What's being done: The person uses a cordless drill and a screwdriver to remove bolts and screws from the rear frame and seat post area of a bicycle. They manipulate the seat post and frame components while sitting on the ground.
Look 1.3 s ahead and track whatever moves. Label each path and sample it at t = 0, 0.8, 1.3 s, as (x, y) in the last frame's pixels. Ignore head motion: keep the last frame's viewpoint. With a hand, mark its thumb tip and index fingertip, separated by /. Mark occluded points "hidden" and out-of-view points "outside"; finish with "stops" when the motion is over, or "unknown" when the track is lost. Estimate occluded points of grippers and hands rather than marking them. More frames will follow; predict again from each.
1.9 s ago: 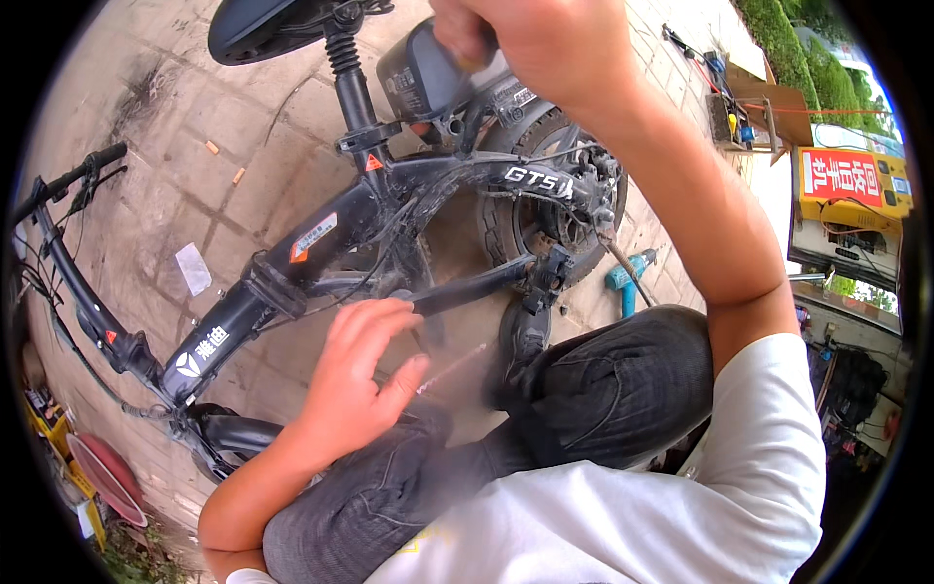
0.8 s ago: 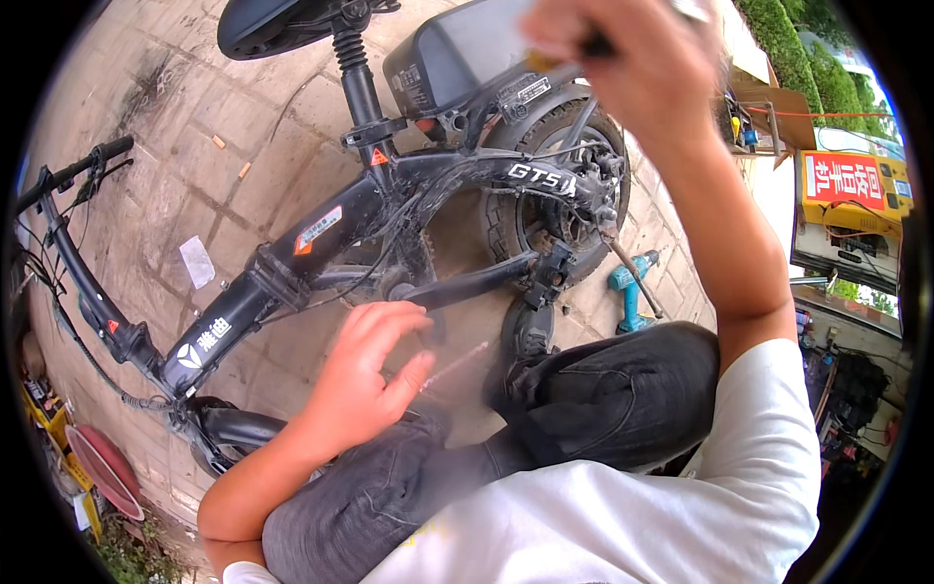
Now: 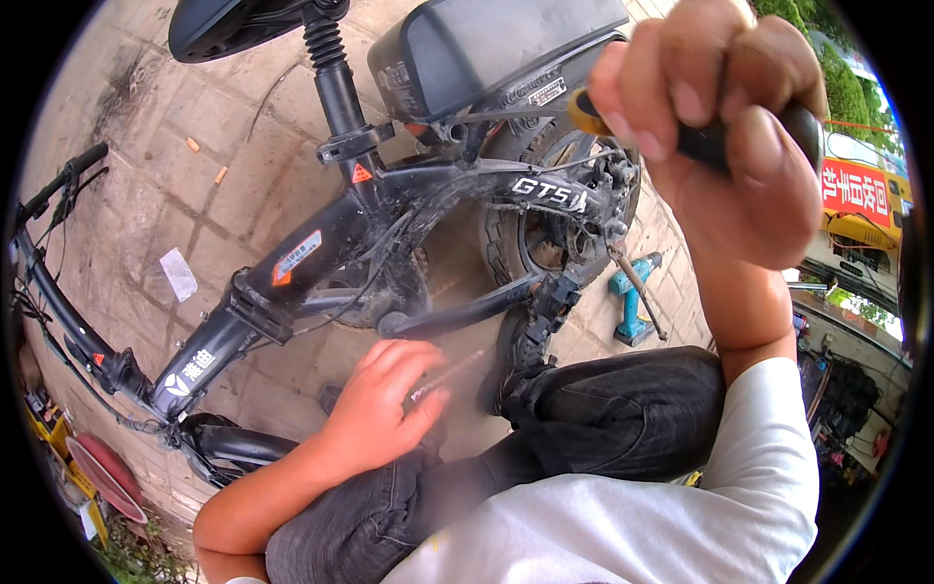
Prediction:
black and yellow screwdriver: (591, 111) outside hidden
left hand: (441, 397)/(438, 364) (437, 405)/(436, 372) (420, 416)/(419, 382)
right hand: (847, 143)/(788, 99) (300, 0)/(334, 11) outside

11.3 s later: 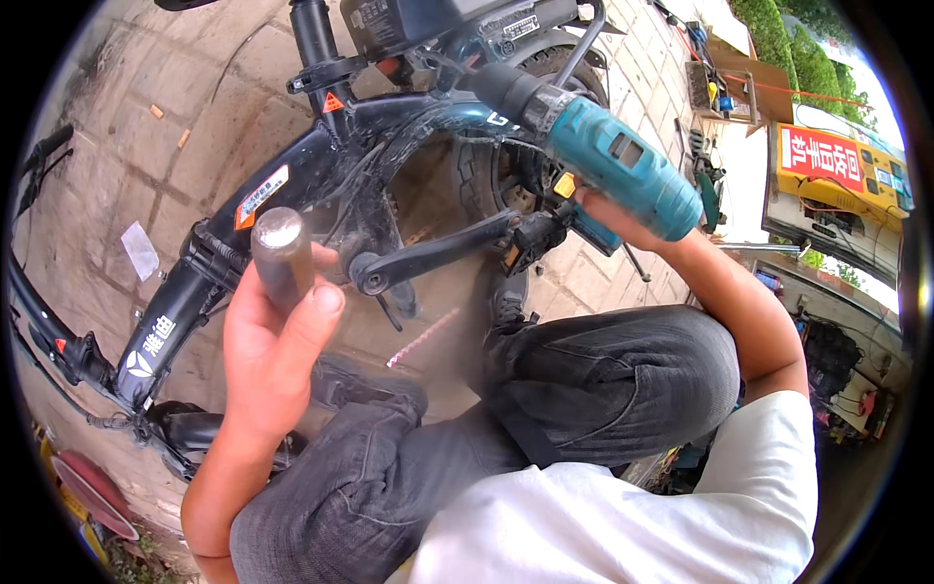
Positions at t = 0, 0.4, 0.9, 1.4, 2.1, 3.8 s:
black and yellow screwdriver: (286, 263) (293, 260) (310, 261) (325, 262) (344, 257) (312, 272)
teal cordless drill: (601, 164) (616, 160) (611, 166) (586, 195) (648, 113) (559, 1)
right hand: (575, 197)/(566, 174) (571, 212)/(560, 186) (582, 215)/(569, 170) (561, 215)/(554, 167) (608, 165)/(601, 129) (624, 55)/(600, 20)

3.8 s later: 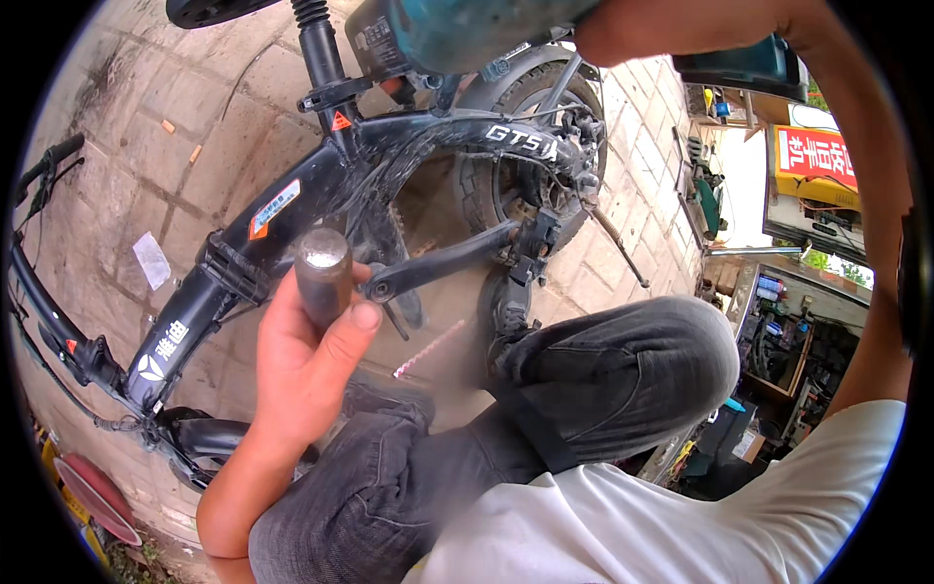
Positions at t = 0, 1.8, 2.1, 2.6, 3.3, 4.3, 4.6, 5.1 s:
black and yellow screwdriver: (324, 277) (323, 266) (327, 258) (384, 272) (572, 209) (581, 210) outside (543, 255)
teal cordless drill: (540, 26) (711, 188) (656, 221) (615, 283) stops
left hand: (364, 306)/(352, 268) (343, 311)/(369, 266) (356, 298)/(371, 265) (402, 307)/(380, 260) (573, 254)/(609, 226) outside unknown
right hand: (605, 69)/(584, 38) (718, 250)/(715, 251) (668, 276)/(671, 254) (640, 259)/(649, 244) (613, 279)/(650, 215) (569, 189)/(576, 137) outside (510, 276)/(531, 228)

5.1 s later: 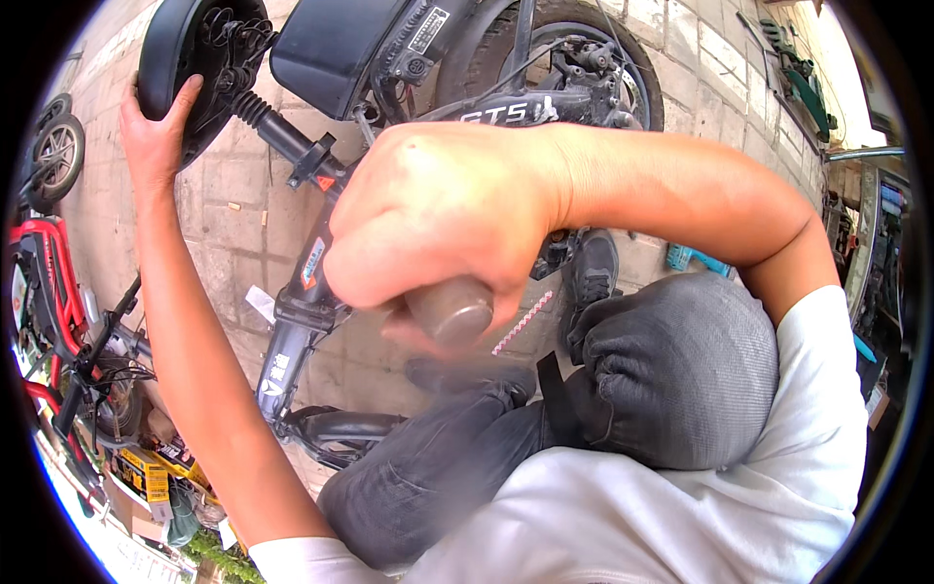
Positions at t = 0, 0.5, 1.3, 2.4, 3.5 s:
black and yellow screwdriver: (441, 304) (126, 78) (595, 115) (502, 258) (502, 123)
right hand: (411, 331)/(398, 294) (156, 222)/(189, 172) (541, 162)/(546, 125) (483, 301)/(483, 255) (594, 162)/(508, 110)

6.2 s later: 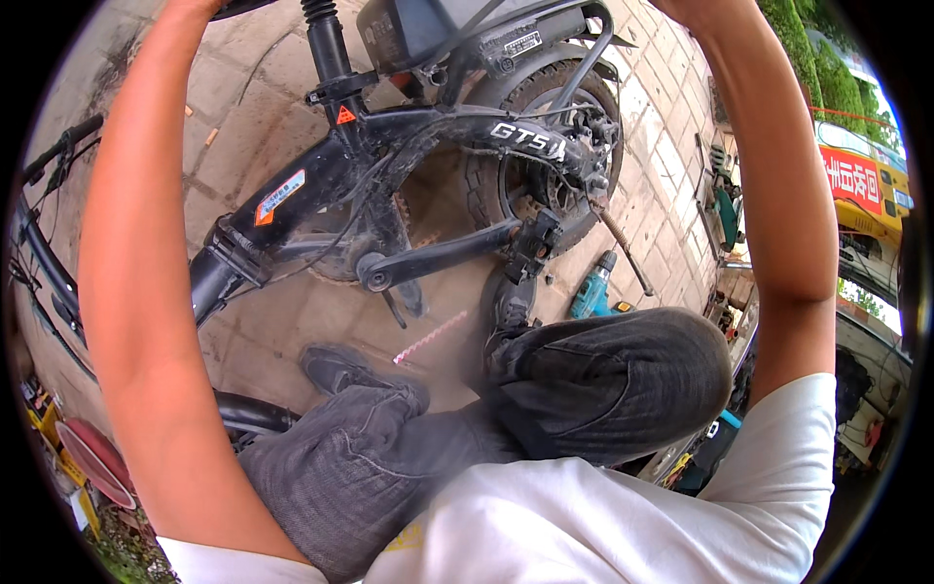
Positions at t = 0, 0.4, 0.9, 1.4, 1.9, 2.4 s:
black and yellow screwdriver: hidden hidden hidden outside (631, 16) (516, 92)

